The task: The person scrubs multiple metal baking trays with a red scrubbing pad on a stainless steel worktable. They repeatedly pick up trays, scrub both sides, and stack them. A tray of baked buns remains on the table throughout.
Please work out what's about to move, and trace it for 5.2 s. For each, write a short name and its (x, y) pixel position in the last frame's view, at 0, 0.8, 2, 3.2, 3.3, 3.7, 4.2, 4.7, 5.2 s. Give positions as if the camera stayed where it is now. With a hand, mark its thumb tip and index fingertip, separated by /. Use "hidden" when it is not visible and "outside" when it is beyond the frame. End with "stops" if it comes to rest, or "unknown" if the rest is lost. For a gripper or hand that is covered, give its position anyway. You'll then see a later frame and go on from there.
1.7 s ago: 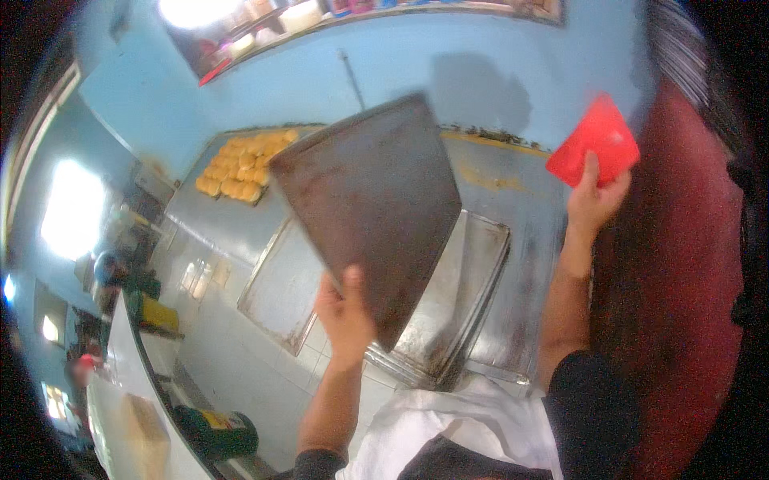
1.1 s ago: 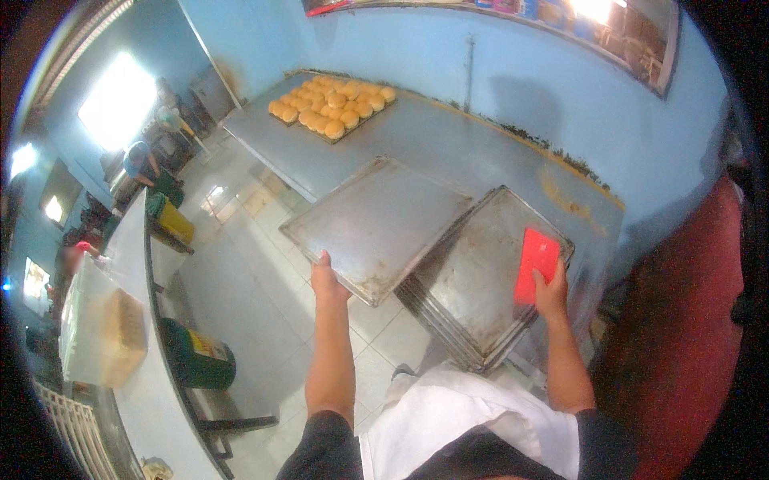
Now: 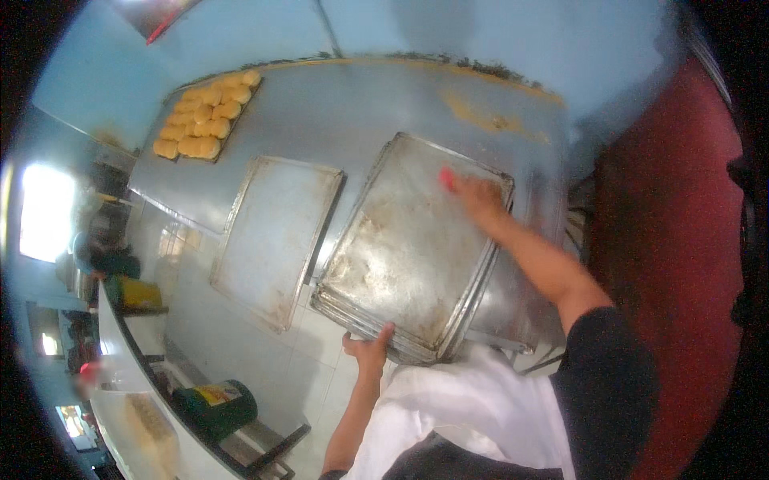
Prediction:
red plastic scraper: (457, 182) (385, 293) (624, 105) (413, 301) (374, 327) (467, 169) (461, 174) (412, 152) (432, 148)
metal baking tray: (412, 242) (415, 226) (366, 167) (274, 233) stops
left hand: (392, 324)/(347, 332) (390, 327)/(369, 328) (342, 282)/(350, 256) (339, 324)/(337, 324) (388, 328)/(373, 320) (394, 328)/(380, 320) (393, 328)/(378, 322) (396, 325)/(363, 326) (395, 330)/(376, 330)
right hand: (452, 186)/(457, 184) (381, 286)/(380, 272) (614, 113)/(623, 109) (412, 312)/(403, 296) (390, 336)/(385, 322) (453, 185)/(462, 181) (451, 173)/(465, 178) (399, 169)/(413, 168) (435, 153)/(439, 153)

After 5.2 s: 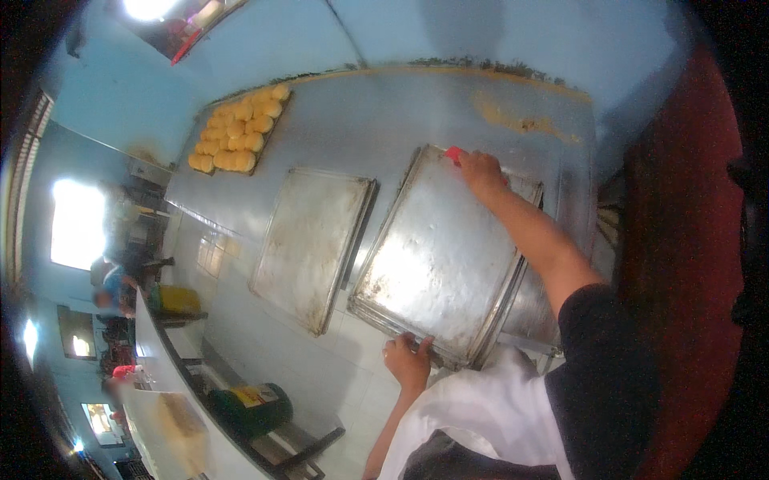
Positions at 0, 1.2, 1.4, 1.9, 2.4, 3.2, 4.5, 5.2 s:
red plastic scraper: (458, 156) (629, 109) (509, 167) (489, 258) (406, 330) (421, 240) (428, 251) (507, 127)
metal baking tray: (445, 252) (418, 165) (377, 175) (302, 254) stops
metal baking tray: hidden (447, 262) (447, 262) (447, 262) (447, 262) (439, 252) (438, 248) (425, 236)
left hand: (429, 340)/(411, 340) (406, 300)/(411, 270) (366, 285)/(366, 274) (264, 300)/(274, 295) (418, 336)/(413, 334) (419, 340)/(413, 341) (414, 338)/(404, 346) (355, 290)/(373, 279)
right hand: (461, 161)/(465, 161) (621, 115)/(635, 109) (509, 177)/(526, 155) (488, 266)/(502, 239) (423, 342)/(418, 333) (414, 252)/(421, 248) (440, 261)/(438, 257) (513, 138)/(517, 129)

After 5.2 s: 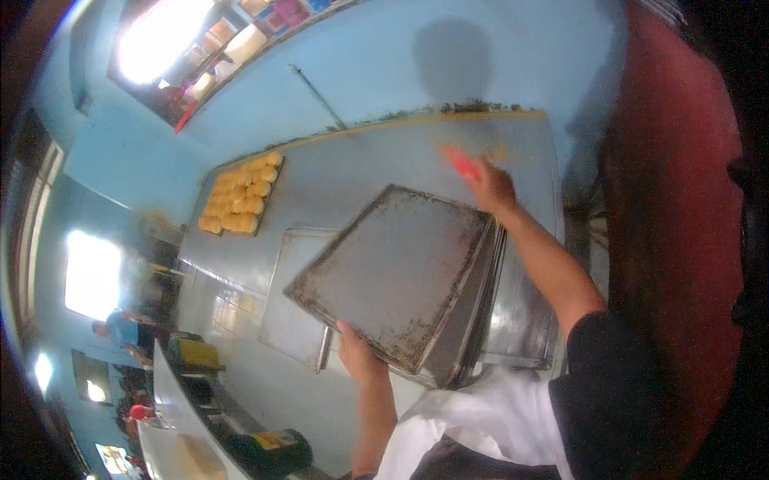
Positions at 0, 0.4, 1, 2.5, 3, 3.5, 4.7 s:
red plastic scraper: (463, 164) (443, 186) (444, 274) (451, 228) (436, 284) (410, 212) (419, 200)
metal baking tray: (394, 271) (379, 203) (300, 299) (309, 293) stops
metal baking tray: (457, 336) (457, 336) (457, 336) (403, 282) (404, 289) (402, 292) (415, 288)
left hand: (338, 320)/(356, 311) (373, 313)/(375, 310) (274, 344)/(287, 338) (409, 363)/(409, 368) (415, 360)/(415, 364) (413, 361)/(414, 365) (412, 362)/(398, 367)
right hand: (469, 174)/(473, 164) (454, 186)/(462, 164) (442, 281)/(448, 255) (451, 231)/(459, 228) (441, 290)/(435, 283) (405, 217)/(418, 216) (411, 204)/(424, 203)

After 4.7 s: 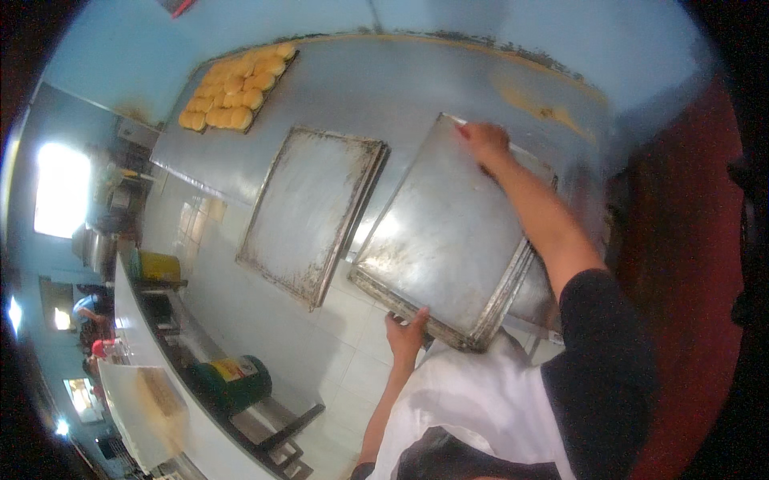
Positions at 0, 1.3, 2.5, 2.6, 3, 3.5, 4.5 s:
red plastic scraper: (465, 131) (562, 114) (426, 305) (417, 310) (501, 163) (504, 158) (484, 155)
metal baking tray: (451, 228) (506, 123) (309, 214) stops
metal baking tray: hidden (461, 226) (461, 226) (461, 226) (448, 230) stops
left hand: (424, 309)/(402, 311) (516, 250)/(506, 227) (416, 317)/(416, 316) (431, 315)/(432, 311) (427, 314)/(423, 316) (426, 311)/(422, 314) (430, 314)/(406, 316)
right hand: (457, 132)/(467, 135) (619, 113)/(614, 103) (442, 317)/(435, 305) (433, 324)/(428, 309) (502, 177)/(504, 178) (511, 166)/(513, 164) (493, 162)/(496, 159)

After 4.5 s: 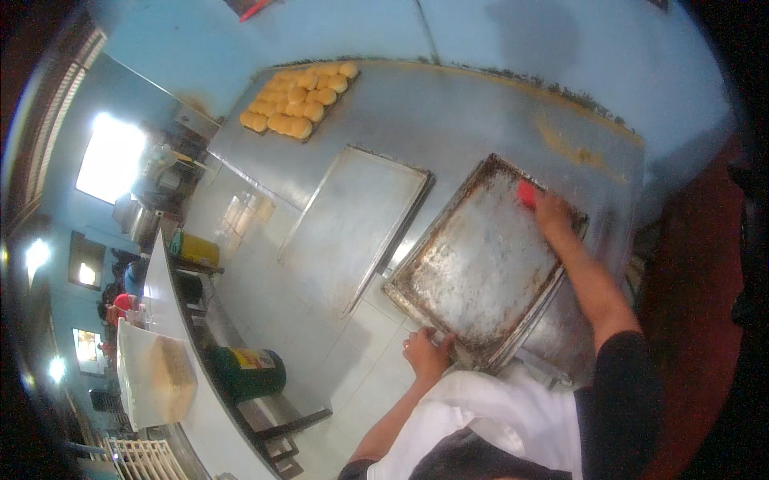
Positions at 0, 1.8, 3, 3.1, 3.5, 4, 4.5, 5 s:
red plastic scraper: (529, 194) (509, 274) (532, 195) (506, 220) (478, 195) (514, 197) (608, 161) (525, 203)
metal baking tray: (483, 259) (364, 220) (345, 227) stops
metal baking tray: hidden (464, 278) (486, 261) (486, 262) (482, 262) (487, 262) (472, 239) (386, 220)
left hand: (453, 339)/(430, 336) (300, 279)/(311, 278) (443, 340)/(443, 346) (443, 339)/(443, 344) (446, 339)/(444, 346) (438, 335)/(430, 338) (407, 264)/(414, 258) (347, 294)/(354, 290)
right hand: (536, 202)/(539, 199) (509, 276)/(518, 262) (521, 210)/(528, 211) (501, 236)/(507, 235) (484, 207)/(493, 205) (515, 209)/(520, 206) (613, 169)/(626, 160) (526, 204)/(540, 192)

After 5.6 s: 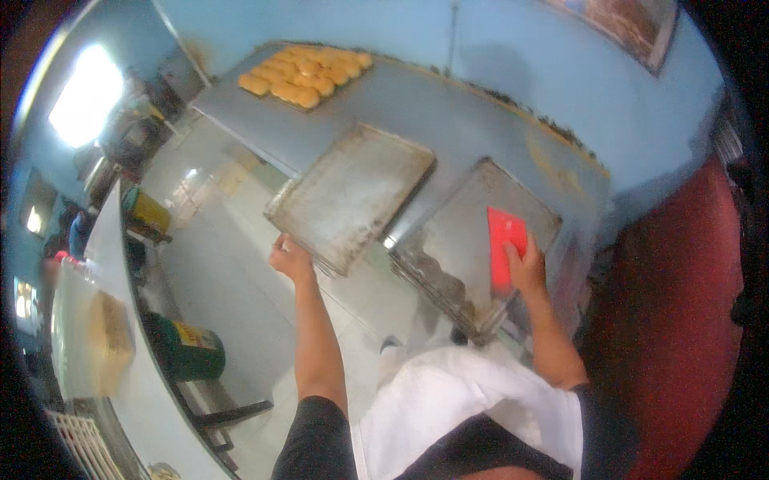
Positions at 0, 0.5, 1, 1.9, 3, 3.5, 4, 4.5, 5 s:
red plastic scraper: (507, 246) (439, 303) (472, 280) (466, 288) (433, 264) (431, 241) (439, 229) (459, 204) (447, 216)
left hand: (291, 234)/(296, 239) (438, 305)/(434, 309) (435, 310)/(428, 319) (438, 309)/(430, 321) (438, 310)/(415, 301) (442, 308)/(417, 303) (451, 307)/(427, 300) (451, 309)/(423, 303) (445, 312)/(418, 309)
right hand: (509, 244)/(520, 232) (450, 312)/(451, 303) (481, 277)/(479, 272) (479, 291)/(476, 286) (444, 265)/(447, 261) (439, 249)/(435, 234) (459, 242)/(448, 225) (467, 226)/(455, 212) (449, 217)/(449, 218)

